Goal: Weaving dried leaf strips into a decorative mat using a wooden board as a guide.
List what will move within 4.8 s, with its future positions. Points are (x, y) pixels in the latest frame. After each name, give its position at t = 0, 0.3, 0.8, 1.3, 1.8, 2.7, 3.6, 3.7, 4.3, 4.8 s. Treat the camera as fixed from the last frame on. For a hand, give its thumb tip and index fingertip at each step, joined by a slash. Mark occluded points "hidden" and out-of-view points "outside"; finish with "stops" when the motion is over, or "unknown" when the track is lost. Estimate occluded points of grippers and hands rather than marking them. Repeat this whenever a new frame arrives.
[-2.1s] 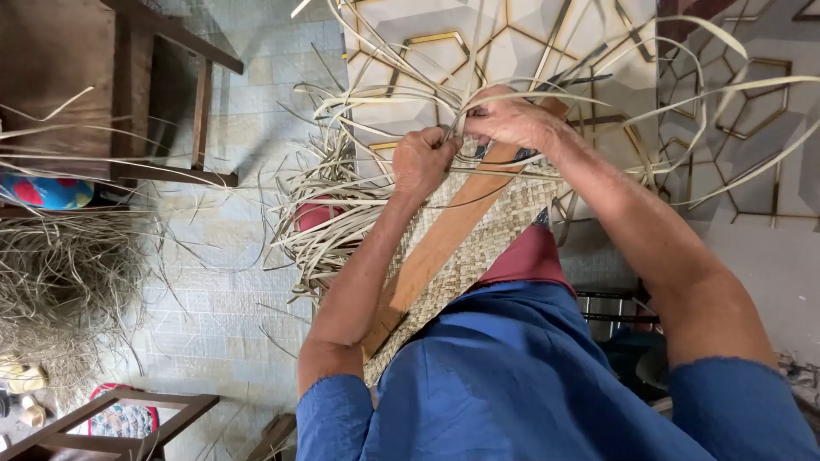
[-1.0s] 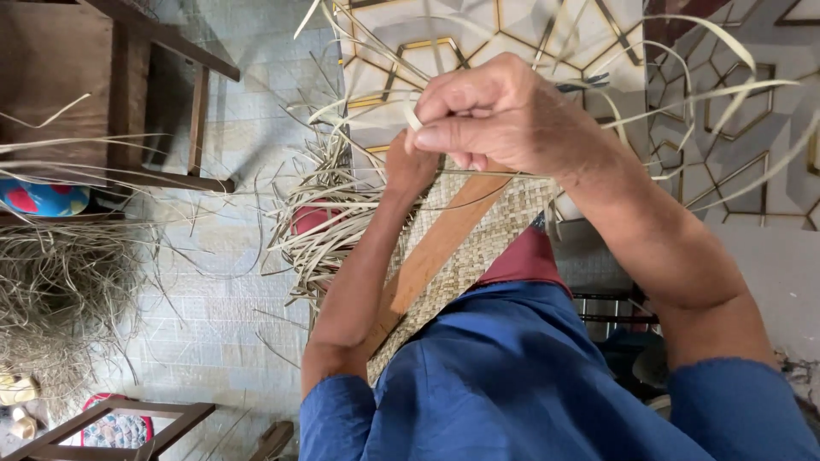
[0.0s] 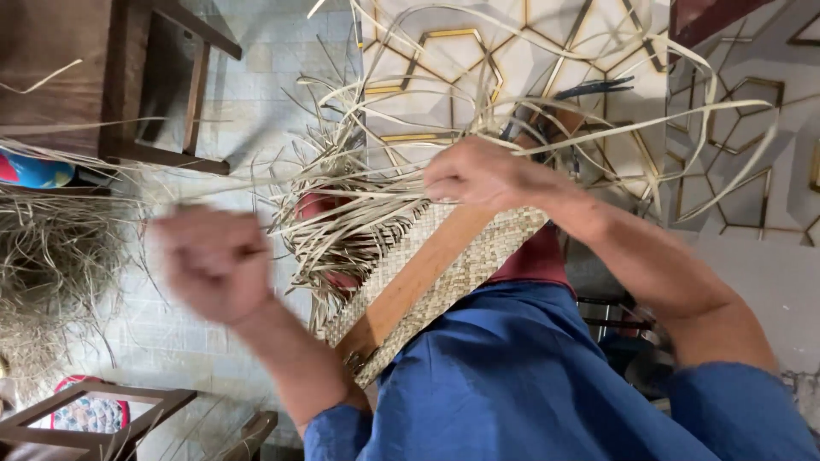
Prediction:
woven leaf-strip mat: (436, 262) (437, 255) (451, 238) (441, 247) (453, 238) stops
left hand: (169, 247)/(156, 225) (50, 246)/(7, 306) (473, 135)/(448, 139) (447, 148)/(448, 149) (443, 143)/(439, 149) (446, 136)/(449, 135) (449, 141)/(448, 144) (451, 139)/(454, 137) (450, 148)/(448, 146) (449, 139)/(447, 149)
right hand: (432, 195)/(433, 198) (477, 103)/(462, 102) (495, 165)/(493, 162) (487, 187)/(482, 176) (506, 67)/(514, 85) (457, 122)/(453, 119) (458, 153)/(463, 151) (458, 146)/(466, 143) (470, 113)/(465, 106) (459, 118)/(462, 118)

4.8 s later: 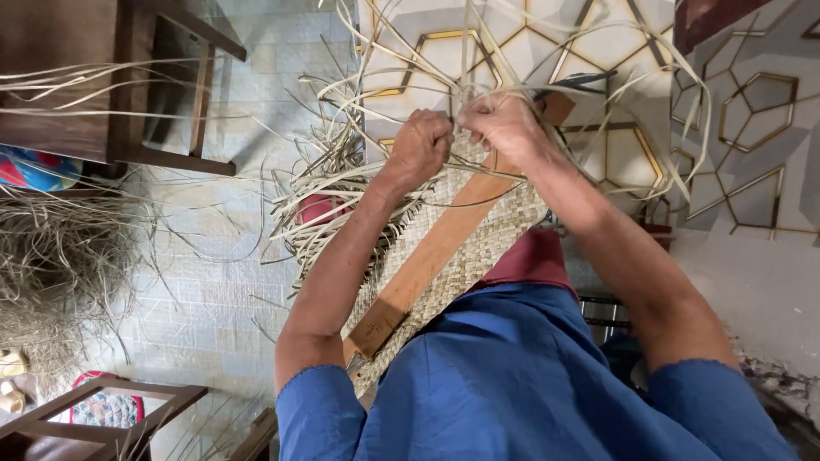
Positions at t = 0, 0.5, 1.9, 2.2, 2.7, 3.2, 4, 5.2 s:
left hand: (449, 140)/(447, 150) (459, 137)/(448, 149) (463, 133)/(445, 142) (462, 131)/(453, 145) (472, 133)/(462, 142) (471, 134)/(448, 146) (475, 131)/(460, 130) (236, 206)/(242, 180)
right hand: (458, 119)/(462, 119) (460, 110)/(474, 117) (472, 105)/(473, 105) (475, 157)/(483, 164) (708, 97)/(761, 144) (497, 111)/(507, 129) (474, 125)/(479, 122) (476, 130)/(476, 124)

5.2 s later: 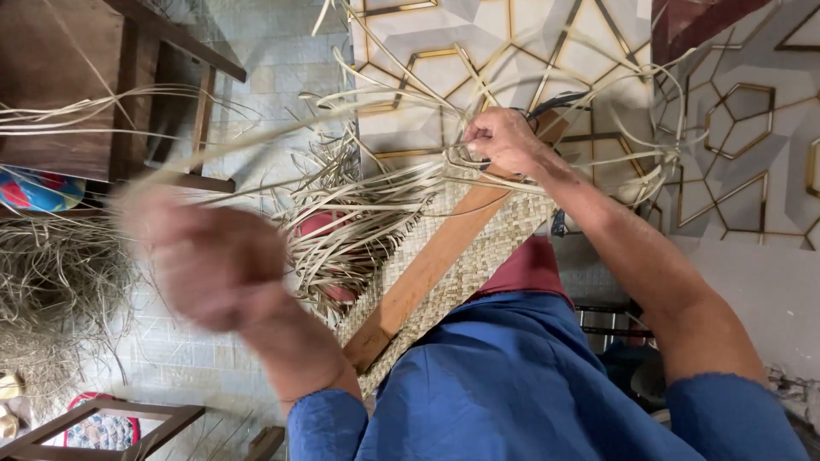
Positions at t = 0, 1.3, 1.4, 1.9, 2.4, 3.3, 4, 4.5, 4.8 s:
left hand: (232, 224)/(238, 199) (455, 157)/(441, 155) (447, 153)/(440, 157) (436, 154)/(438, 159) (439, 155)/(440, 162) (444, 150)/(438, 163) (448, 146)/(437, 160) stops
right hand: (466, 146)/(466, 140) (471, 177)/(467, 172) (474, 182)/(470, 177) (450, 170)/(458, 173) (457, 154)/(456, 155) (452, 165)/(452, 168) (462, 169)/(460, 175) (474, 102)/(464, 101) (462, 131)/(463, 130)

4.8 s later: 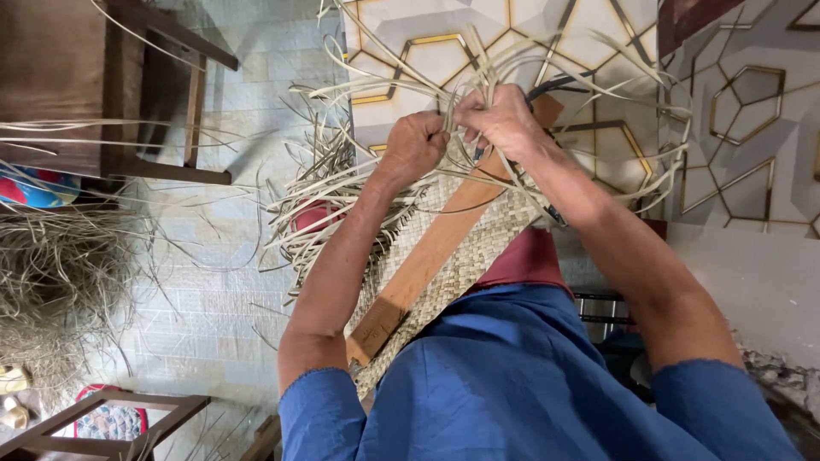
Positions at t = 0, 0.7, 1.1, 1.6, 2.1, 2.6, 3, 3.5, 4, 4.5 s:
left hand: (439, 135)/(433, 147) (454, 134)/(436, 147) (455, 136)/(442, 145) (449, 137)/(445, 146) (451, 132)/(434, 137) (452, 132)/(437, 142) (456, 133)/(451, 141) (461, 132)/(455, 139) (465, 131)/(445, 144) (467, 128)/(452, 142)
right hand: (457, 121)/(458, 119) (464, 154)/(470, 158) (467, 146)/(468, 145) (473, 92)/(469, 97) (460, 123)/(463, 119) (456, 121)/(463, 121) (458, 150)/(470, 150) (542, 99)/(546, 110) (723, 66)/(773, 102) (496, 184)/(496, 170)

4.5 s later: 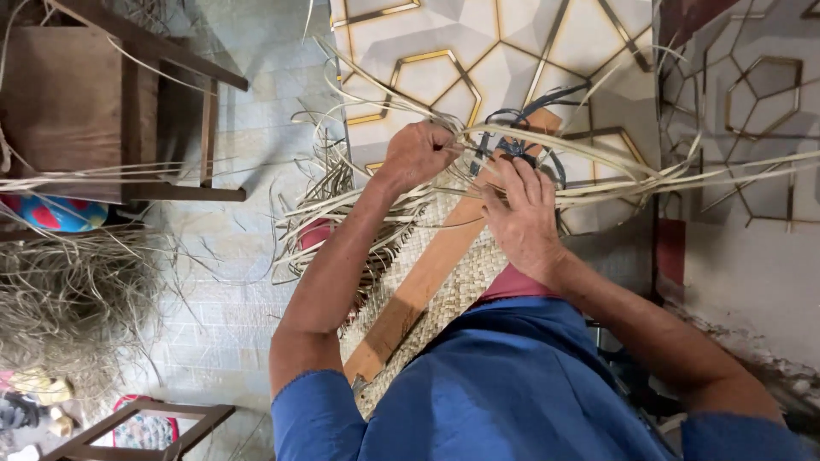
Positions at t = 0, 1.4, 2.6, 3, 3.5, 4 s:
woven leaf-strip mat: (442, 259) (432, 272) (442, 266) stops
left hand: (459, 150)/(444, 165) (413, 184)/(408, 189) (433, 162)/(433, 174) (418, 162)/(422, 175) (428, 265)/(409, 265) (435, 311)/(409, 267)
right hand: (489, 206)/(487, 192) (455, 203)/(477, 205) (524, 197)/(550, 211) (801, 193)/outside (472, 316)/(460, 306) (482, 290)/(473, 276)

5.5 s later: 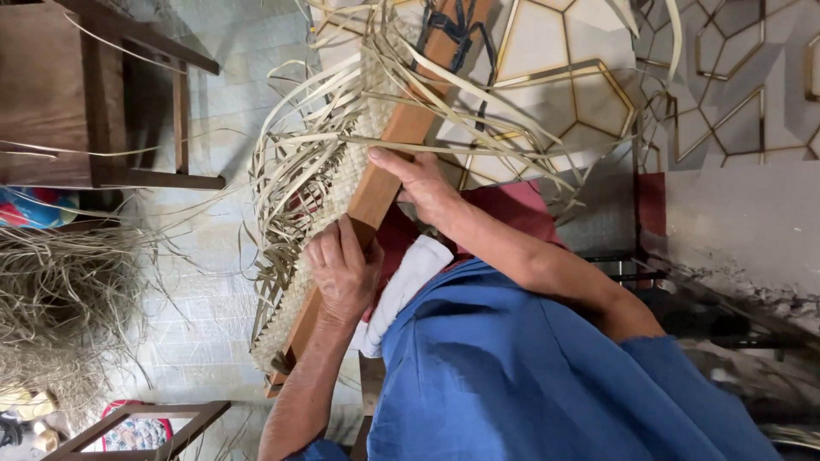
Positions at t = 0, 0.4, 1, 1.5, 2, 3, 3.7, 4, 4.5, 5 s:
woven leaf-strip mat: (346, 179) (376, 200) (399, 217) (404, 219) (396, 220) (412, 192) (417, 176) (414, 171) (412, 181) (413, 184)
long wooden guide board: (381, 179) (415, 194) (443, 207) (439, 215) (435, 212) (441, 202) (446, 191) (440, 193) stops
left hand: (369, 236)/(345, 217) (409, 244)/(383, 221) (423, 268)/(402, 237) (375, 243)/(368, 241) (358, 268)/(359, 274) (419, 190)/(412, 196) outside outside (453, 79)/(431, 99) (462, 87)/(452, 88)
right hand: (370, 153)/(393, 147) (399, 169)/(420, 168) (461, 167)/(476, 190) (463, 170)/(477, 195) (465, 167)/(479, 189) (455, 142)/(454, 133) (464, 136)/(460, 125) (462, 135)/(457, 123) (463, 148)/(454, 129) (490, 61)/(479, 48)

